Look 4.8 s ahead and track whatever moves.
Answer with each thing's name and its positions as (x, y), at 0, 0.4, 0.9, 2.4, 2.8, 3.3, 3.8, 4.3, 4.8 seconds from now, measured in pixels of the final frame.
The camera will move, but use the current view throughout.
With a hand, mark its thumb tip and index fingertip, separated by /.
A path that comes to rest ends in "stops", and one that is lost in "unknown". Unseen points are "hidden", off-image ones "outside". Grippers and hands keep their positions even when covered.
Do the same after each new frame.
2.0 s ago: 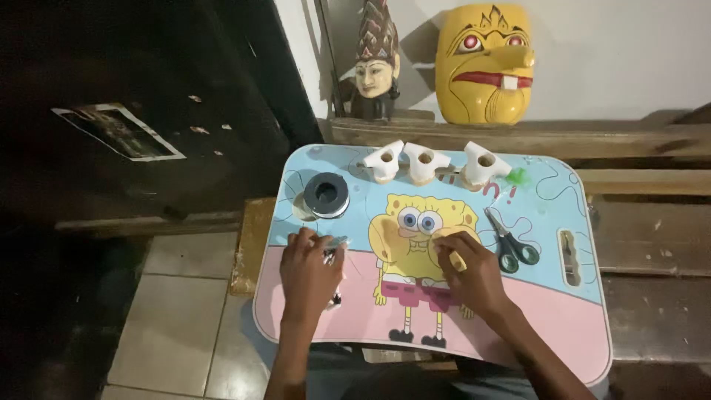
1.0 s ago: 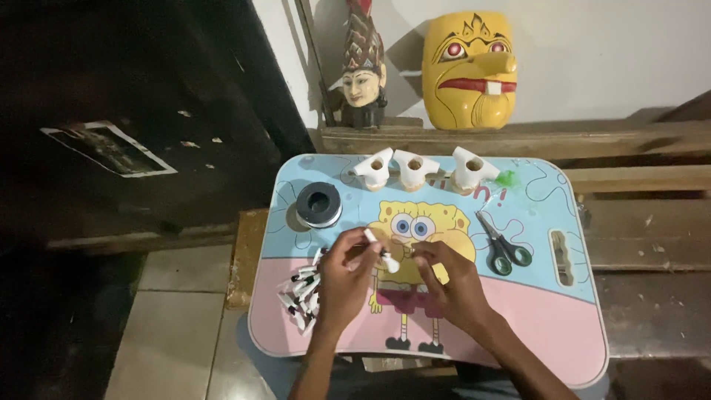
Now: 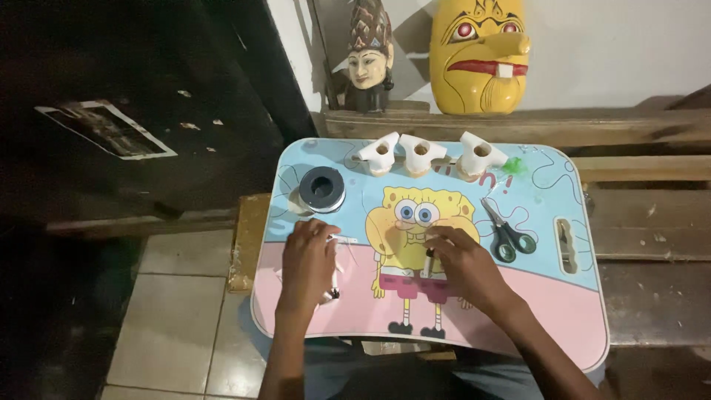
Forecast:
white puppet limb with black joint: (428, 261) (429, 262) (432, 258) (453, 248) (457, 246) (453, 249) (455, 256) stops
white puppet limb with black joint: hidden (331, 237) (321, 240) hidden (418, 253) (419, 252) (420, 251) (423, 258) (422, 259)
left hand: (332, 244)/(338, 234) (324, 246)/(332, 236) (304, 256)/(314, 239) (414, 260)/(420, 253) (411, 241)/(416, 234) (416, 256)/(419, 250) (425, 255)/(429, 248) (431, 267)/(433, 256) (422, 261)/(421, 259)
right hand: (434, 250)/(420, 247) (435, 251)/(421, 250) (442, 248)/(430, 238) (466, 245)/(453, 238) (478, 237)/(470, 228) (451, 254)/(453, 249) (455, 257)/(449, 248) (453, 263)/(446, 258) (455, 265)/(448, 256)

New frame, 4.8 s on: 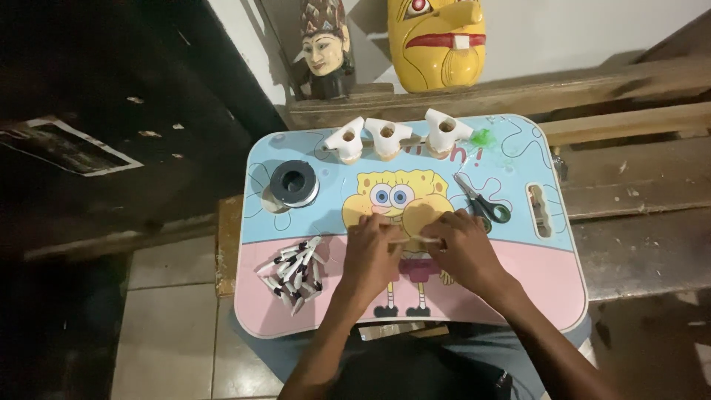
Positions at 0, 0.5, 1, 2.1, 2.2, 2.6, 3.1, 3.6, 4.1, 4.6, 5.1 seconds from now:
white puppet limb with black joint: (398, 242) (391, 266) stops
scissors with black and green handles: (479, 201) (479, 201) (479, 201) (479, 201) (479, 201) (477, 199) (486, 223) stops
thin clear fishing line: hidden hidden (397, 214) (401, 201) (408, 200) (414, 210) (434, 210) (441, 200) (438, 202) hidden hidden
left hand: (401, 245)/(399, 242) (345, 197)/(340, 202) (377, 205)/(380, 209) (356, 218)/(356, 214) (355, 217)/(355, 214) (360, 216)/(361, 212) (367, 219)/(367, 216) (363, 219)/(364, 215) (360, 218)/(360, 214) (356, 228)/(352, 214) (406, 241)/(406, 234)
right hand: (434, 244)/(426, 236) (428, 238)/(428, 228) (424, 231)/(415, 222) (455, 195)/(450, 188) (473, 190)/(468, 184) (475, 206)/(479, 202) (514, 209)/(510, 199) (536, 185)/(530, 183) (526, 184)/(526, 188) (526, 187)/(523, 196) (487, 198)/(488, 198)

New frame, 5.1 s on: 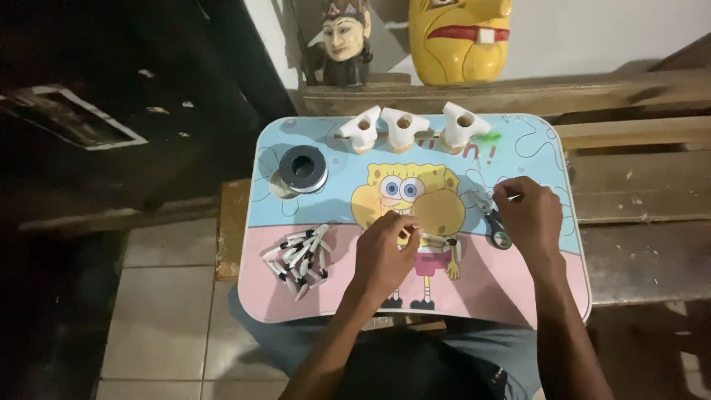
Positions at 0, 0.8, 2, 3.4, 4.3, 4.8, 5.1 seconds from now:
thin clear fishing line: hidden hidden (419, 200) hidden (433, 210) (425, 212) (423, 214)
left hand: (418, 232)/(419, 226) (257, 239)/(266, 235) (418, 205)/(416, 199) (385, 194)/(374, 198) (417, 218)/(417, 215) stops
right hand: (499, 195)/(500, 195) (524, 179)/(523, 174) (423, 205)/(422, 197) (444, 208)/(445, 202) (452, 205)/(451, 200) (438, 217)/(437, 213) (434, 220)/(431, 215)

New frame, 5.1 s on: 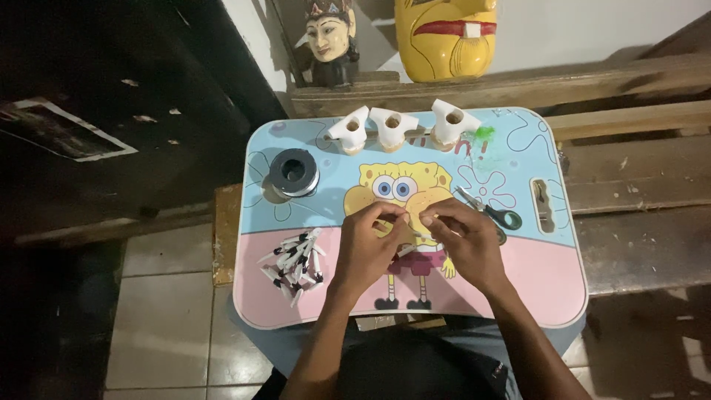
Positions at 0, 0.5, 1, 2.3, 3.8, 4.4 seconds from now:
thin clear fishing line: (414, 214) (419, 214) (421, 215) (421, 218) (418, 226) (418, 228)
left hand: (405, 217)/(405, 215) (410, 221)/(411, 212) (409, 219)/(410, 215) (409, 221)/(409, 214) (408, 235)/(407, 232) (410, 231)/(409, 229)
right hand: (426, 220)/(423, 215) (434, 216)/(433, 211) (435, 217)/(434, 213) (442, 220)/(439, 218) (429, 228)/(424, 223) (426, 230)/(421, 228)

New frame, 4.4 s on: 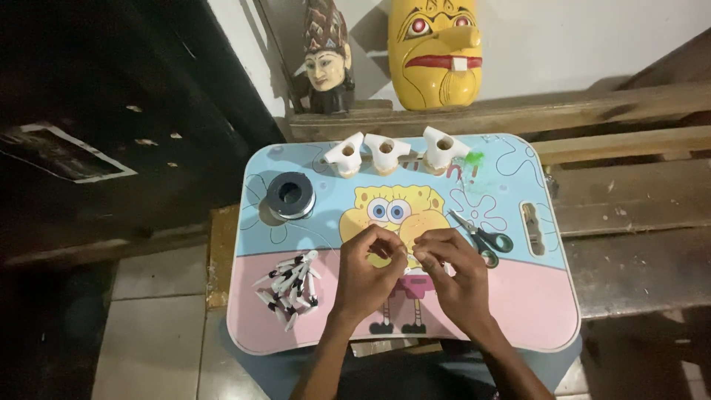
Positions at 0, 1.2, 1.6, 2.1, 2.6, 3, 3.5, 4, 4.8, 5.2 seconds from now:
white puppet limb with black joint: (423, 258) (423, 258) (423, 258) (408, 254) (391, 249) (375, 245) (377, 250) (381, 251) stops
thin clear fishing line: (411, 249) (417, 230) (415, 228) (398, 208) hidden hidden hidden hidden (383, 226) (382, 226)
left hand: (403, 252)/(402, 249) (401, 230)/(400, 232) (406, 230)/(407, 233) (393, 229)/(388, 216) (412, 268)/(408, 262) (382, 248)/(381, 244) (377, 235)/(375, 217) (380, 235)/(374, 224) (387, 235)/(381, 222) (387, 235)/(381, 222)
right hand: (419, 250)/(414, 249) (443, 239)/(437, 240) (437, 213)/(433, 217) (412, 201)/(407, 202) (403, 214)/(394, 213) (400, 225)/(390, 228) (388, 224)/(383, 227) (386, 229)/(382, 225) (385, 229)/(388, 227) (387, 226)/(388, 227)

